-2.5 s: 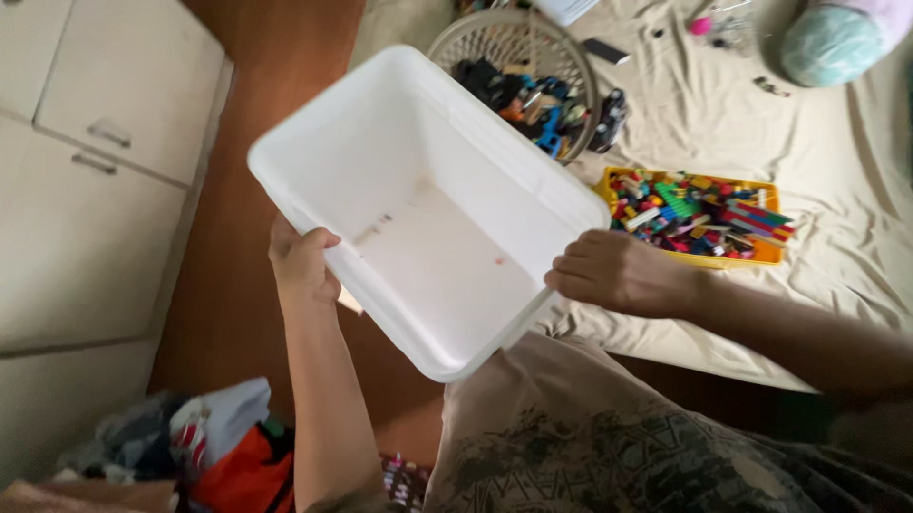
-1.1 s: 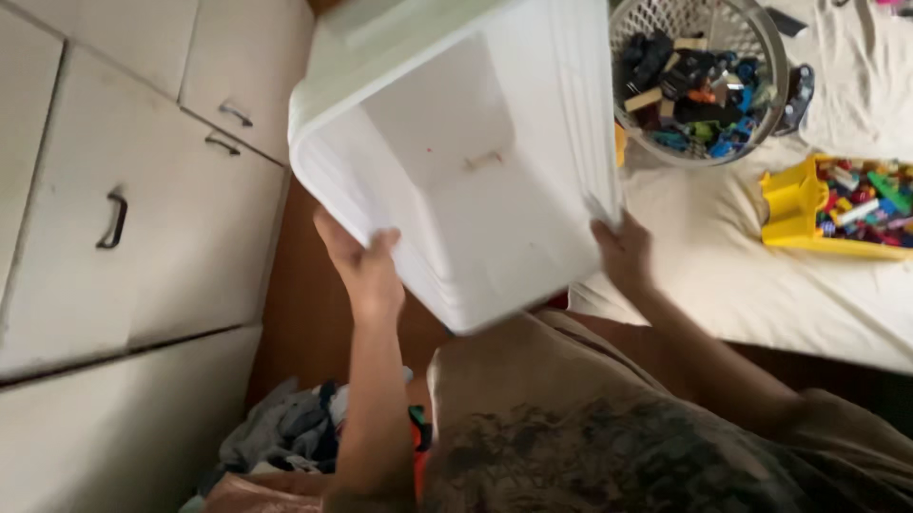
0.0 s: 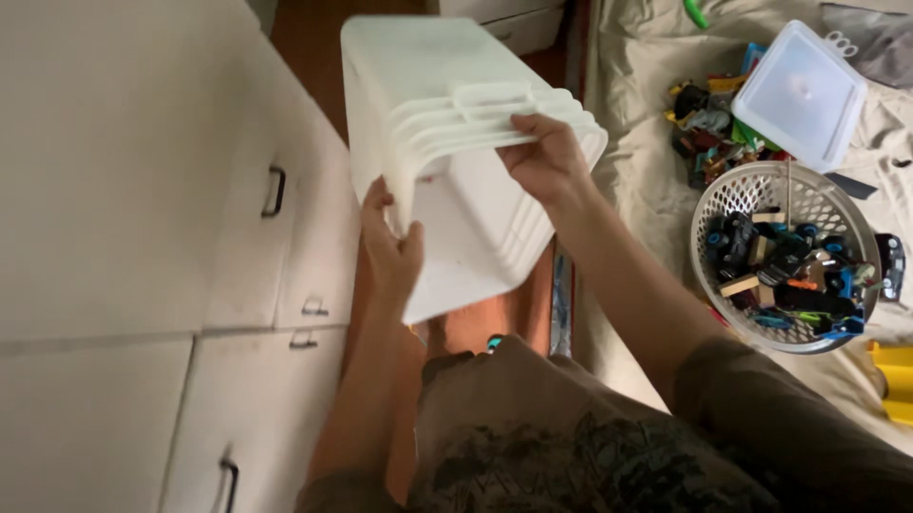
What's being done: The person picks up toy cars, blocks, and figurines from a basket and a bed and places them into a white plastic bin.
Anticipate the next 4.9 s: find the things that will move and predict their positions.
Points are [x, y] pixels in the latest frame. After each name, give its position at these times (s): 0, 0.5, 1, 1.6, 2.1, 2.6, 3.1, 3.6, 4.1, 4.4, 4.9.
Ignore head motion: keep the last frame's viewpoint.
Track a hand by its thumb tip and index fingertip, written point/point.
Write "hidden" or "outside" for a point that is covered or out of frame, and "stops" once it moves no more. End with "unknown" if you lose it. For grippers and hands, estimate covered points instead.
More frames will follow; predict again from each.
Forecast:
white plastic bin: [464, 164] [455, 61] [432, 139] [369, 122] [435, 124] [595, 91] [751, 139] [727, 156] stops
small black toy jeep: hidden hidden hidden hidden hidden hidden hidden [868, 169] outside [662, 197] [719, 130]
blue toy pickup truck: outside outside outside outside outside outside outside outside outside outside [890, 217]
left hand: [412, 225]/[380, 180] [387, 195]/[413, 193] [373, 234]/[392, 229] [314, 214]/[329, 209] [384, 157]/[391, 157] [531, 154]/[529, 150] [622, 153]/[625, 158] [703, 125]/[698, 127] [831, 95]/[850, 53] [674, 199]/[682, 188] [776, 168]/[782, 164]
right hand: [516, 115]/[511, 103] [519, 161]/[510, 134] [563, 143]/[539, 135] [484, 87]/[482, 72] [565, 199]/[568, 200] [781, 202]/[747, 200] [787, 280]/[821, 259] [798, 200]/[853, 182] outside outside [851, 238]/[899, 237]

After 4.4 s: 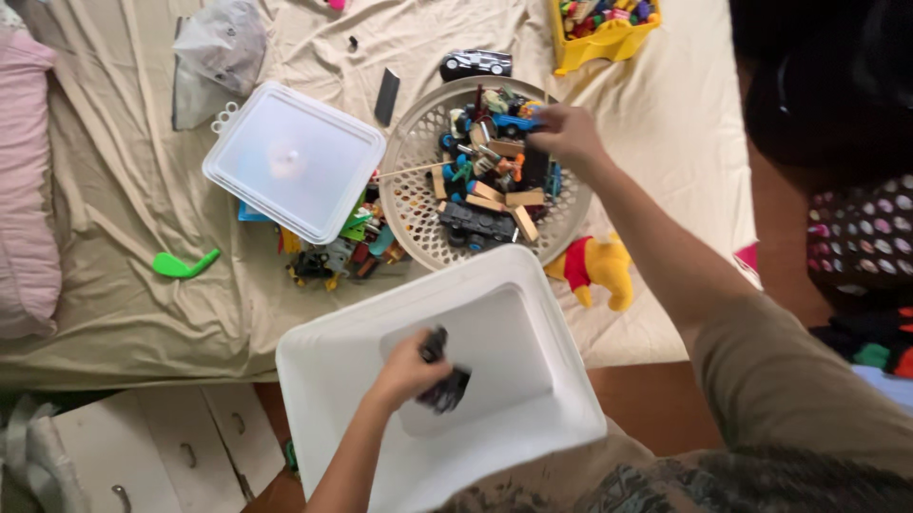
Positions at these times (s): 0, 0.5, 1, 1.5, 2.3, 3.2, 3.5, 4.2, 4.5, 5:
translucent white plastic lid: [294, 161] [294, 161] [294, 161] [294, 161] [294, 161] [316, 116] [384, 53] [682, 202] [672, 199] [662, 197]
round beige perforated basket: [485, 171] [485, 171] [485, 171] [485, 171] [485, 171] [485, 171] [485, 171] [485, 171] [485, 171] [451, 159]
small black toy jeep: [442, 373] [399, 341] stops
blue toy pickup truck: [516, 123] [523, 129] [518, 133] [530, 116] [480, 344] [443, 298] stops
black toy car: [535, 164] [535, 164] [513, 182] [518, 171] hidden [466, 336] stops
left hand: [449, 367]/[440, 344] [462, 344]/[457, 313] [387, 315]/[384, 285] [374, 312]/[373, 283] [287, 273]/[293, 264] [318, 156]/[331, 146] [401, 205]/[405, 188] [235, 290]/[236, 282] [269, 321]/[264, 310] [254, 403]/[247, 389]
right hand: [530, 138]/[530, 113] [531, 166]/[544, 132] [523, 168]/[546, 134] [541, 145]/[559, 119] [508, 357]/[479, 346] [524, 372]/[531, 319] [598, 224]/[617, 166] [690, 274]/[701, 268] [652, 192]/[689, 173] [533, 190]/[531, 191]

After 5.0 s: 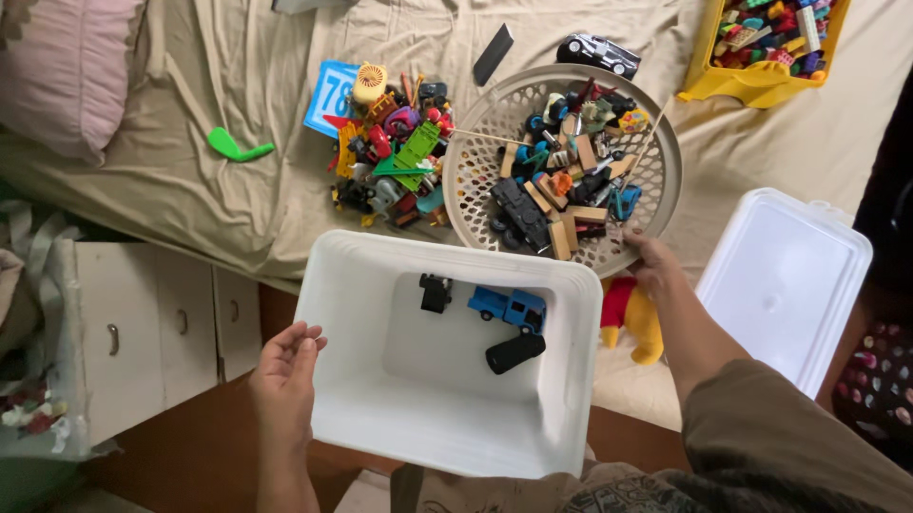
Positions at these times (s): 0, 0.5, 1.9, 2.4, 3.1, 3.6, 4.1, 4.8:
round beige perforated basket: [562, 171] [611, 166] [685, 186] stops
long black toy truck: [521, 212] [521, 212] [551, 200] [545, 193] [633, 183] [554, 337] stops
green clothespin: hidden hidden [394, 160] [283, 189] [411, 229] stops
left hand: [308, 341]/[304, 324] [375, 253]/[376, 234] [410, 158]/[403, 145] [291, 191]/[263, 174] [461, 188]/[461, 163] [553, 283]/[554, 287] [549, 300]/[543, 289] [577, 196]/[584, 192]
right hand: [625, 230]/[622, 230] [676, 237]/[678, 228] [535, 191]/[548, 176] [550, 214]/[554, 175] [656, 205]/[664, 176] [593, 352]/[578, 334] [562, 342]/[552, 333] [646, 243]/[673, 232]

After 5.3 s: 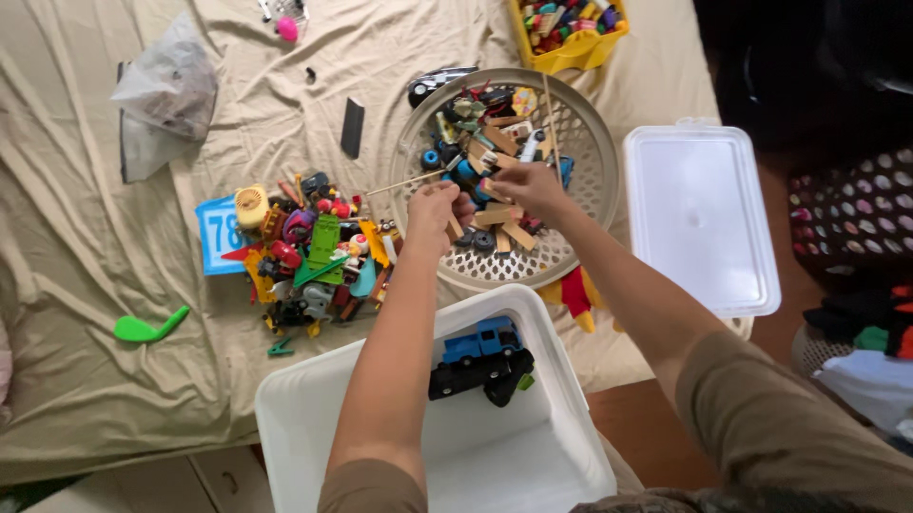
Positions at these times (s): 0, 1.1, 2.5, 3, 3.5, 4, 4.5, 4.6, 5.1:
small bunch of wooden blocks: [454, 222] [459, 219] [436, 352] stops
bunch of wooden blocks: hidden hidden hidden [453, 197] [420, 188] [411, 207] [416, 205] [417, 207] [426, 219]
left hand: [457, 183]/[454, 183] [461, 184]/[464, 186] [457, 161]/[462, 149] [425, 165]/[451, 167] [423, 186]/[424, 173] [403, 177]/[409, 184] [405, 175]/[412, 177] [402, 175]/[408, 177] [420, 187]/[420, 193]
right hand: [492, 195]/[495, 187] [504, 218]/[505, 195] [517, 243]/[532, 224] [453, 165]/[450, 146] [495, 263]/[500, 236] [495, 234]/[499, 223] [492, 257]/[484, 234] [498, 264]/[490, 241] [483, 230]/[484, 224]

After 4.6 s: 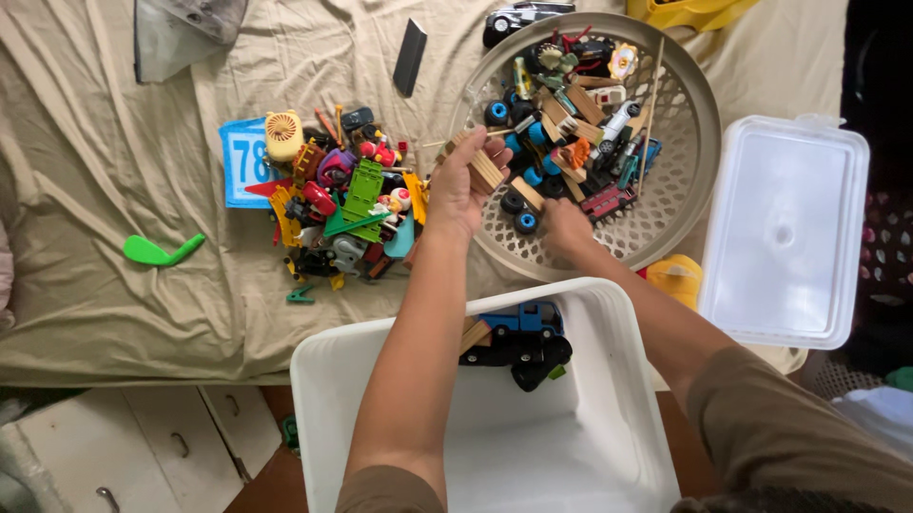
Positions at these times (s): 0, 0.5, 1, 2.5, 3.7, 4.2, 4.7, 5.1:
bunch of wooden blocks: [481, 167] [486, 181] [498, 177] [494, 337] [494, 337] [494, 337] [494, 337] hidden
large bunch of wooden blocks: hidden hidden hidden hidden [477, 173] [478, 153] [500, 284] [496, 327]
wooden block: hidden hidden hidden hidden hidden [625, 120] [592, 185] [479, 400]
left hand: [477, 131]/[481, 133] [492, 148]/[489, 152] [509, 161]/[507, 146] [490, 144]/[494, 141] [504, 140]/[502, 143] [504, 138]/[492, 128] [529, 343]/[531, 292] [569, 234]/[565, 186]
right hand: [547, 240]/[545, 212] [542, 201]/[544, 193] [546, 182]/[540, 133] [551, 204]/[546, 196] [553, 130]/[560, 104] [603, 127]/[623, 117] [665, 193]/[645, 181] [627, 115]/[627, 86]

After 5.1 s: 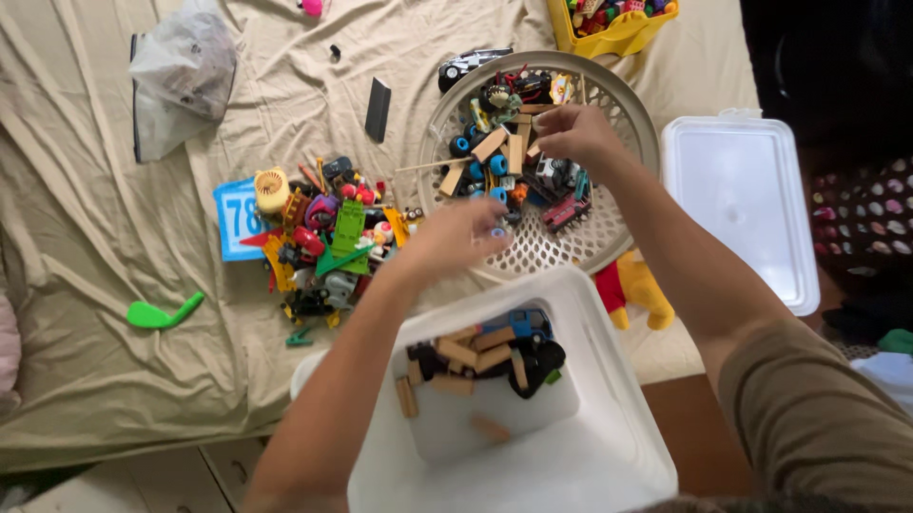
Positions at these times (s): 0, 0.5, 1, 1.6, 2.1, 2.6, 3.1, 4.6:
handful of wooden blocks: hidden hidden hidden [448, 211] [444, 254] [444, 244] [521, 355] [491, 334]
left hand: [509, 245]/[501, 209] [493, 158]/[489, 139] [484, 169]/[472, 162] [453, 173]/[451, 187] [432, 225]/[444, 230] [440, 244]/[456, 242] [522, 384]/[512, 353] [390, 278]/[394, 278]
right hand: [543, 146]/[537, 124] [504, 148]/[525, 132] [512, 164]/[519, 149] [538, 170]/[549, 141] [527, 178]/[545, 153] [464, 327]/[459, 308] [539, 305]/[545, 278] [583, 254]/[581, 239]

